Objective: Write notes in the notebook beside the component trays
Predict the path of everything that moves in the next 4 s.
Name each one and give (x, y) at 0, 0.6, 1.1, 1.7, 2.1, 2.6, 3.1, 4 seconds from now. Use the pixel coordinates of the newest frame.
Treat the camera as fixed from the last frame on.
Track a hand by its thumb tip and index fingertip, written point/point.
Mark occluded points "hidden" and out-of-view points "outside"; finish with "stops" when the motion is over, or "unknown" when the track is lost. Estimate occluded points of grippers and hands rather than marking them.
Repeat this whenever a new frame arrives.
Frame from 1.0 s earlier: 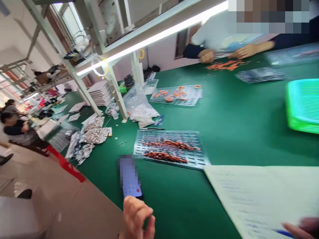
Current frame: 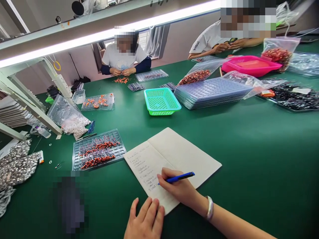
blue pen: (177, 178) (175, 180) (177, 188) (178, 189) (178, 191) (178, 190) (179, 189) (180, 188)
right hand: (157, 176)/(169, 184) (152, 178)/(163, 186) (153, 182)/(167, 193) (154, 183)/(167, 193) (154, 184)/(168, 195) (156, 183)/(168, 194) (157, 182)/(169, 194) (157, 181)/(169, 192)

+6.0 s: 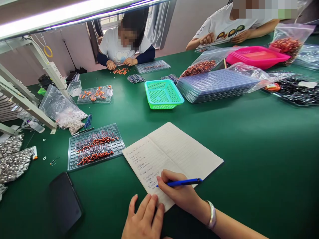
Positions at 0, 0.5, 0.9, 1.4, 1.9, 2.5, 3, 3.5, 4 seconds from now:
blue pen: (180, 183) (179, 183) (179, 184) (180, 183) (181, 183) (180, 183) (181, 182) (183, 180) (186, 161)
left hand: outside/(163, 205) outside/(163, 205) outside/(163, 204) outside/(163, 204) outside/(163, 204) outside/(163, 204) outside/(163, 204) outside/(163, 204) (133, 170)/(124, 160)
right hand: (156, 177)/(169, 188) (156, 177)/(169, 189) (157, 177)/(170, 188) (157, 177)/(169, 188) (158, 177)/(170, 188) (157, 176)/(170, 187) (156, 176)/(170, 187) (156, 177)/(170, 186) (169, 153)/(174, 166)

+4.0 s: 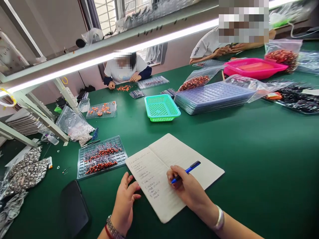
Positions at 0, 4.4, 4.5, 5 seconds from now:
bunch of small metal pins: (65, 171) (52, 179) (46, 181) (21, 209)
left hand: (136, 178)/(129, 170) outside outside (51, 203)/(54, 200)
right hand: (169, 164)/(176, 177) (68, 181)/(70, 179) (63, 190)/(66, 188) (71, 182)/(73, 179)

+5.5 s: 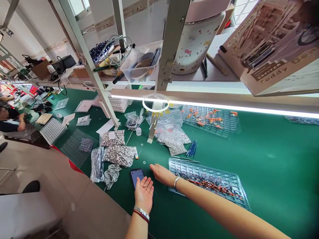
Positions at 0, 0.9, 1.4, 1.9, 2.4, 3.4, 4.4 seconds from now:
bunch of small metal pins: (147, 188) (151, 185) (153, 183) (100, 216) (16, 230) outside hidden
left hand: (138, 177)/(146, 176) (146, 176)/(150, 176) (148, 174)/(151, 174) (96, 202)/(99, 203) (10, 225)/(16, 217) outside outside
right hand: (148, 175)/(149, 172) (153, 174)/(153, 171) (150, 180)/(152, 179) (112, 199)/(117, 198) (31, 216)/(37, 214) outside outside

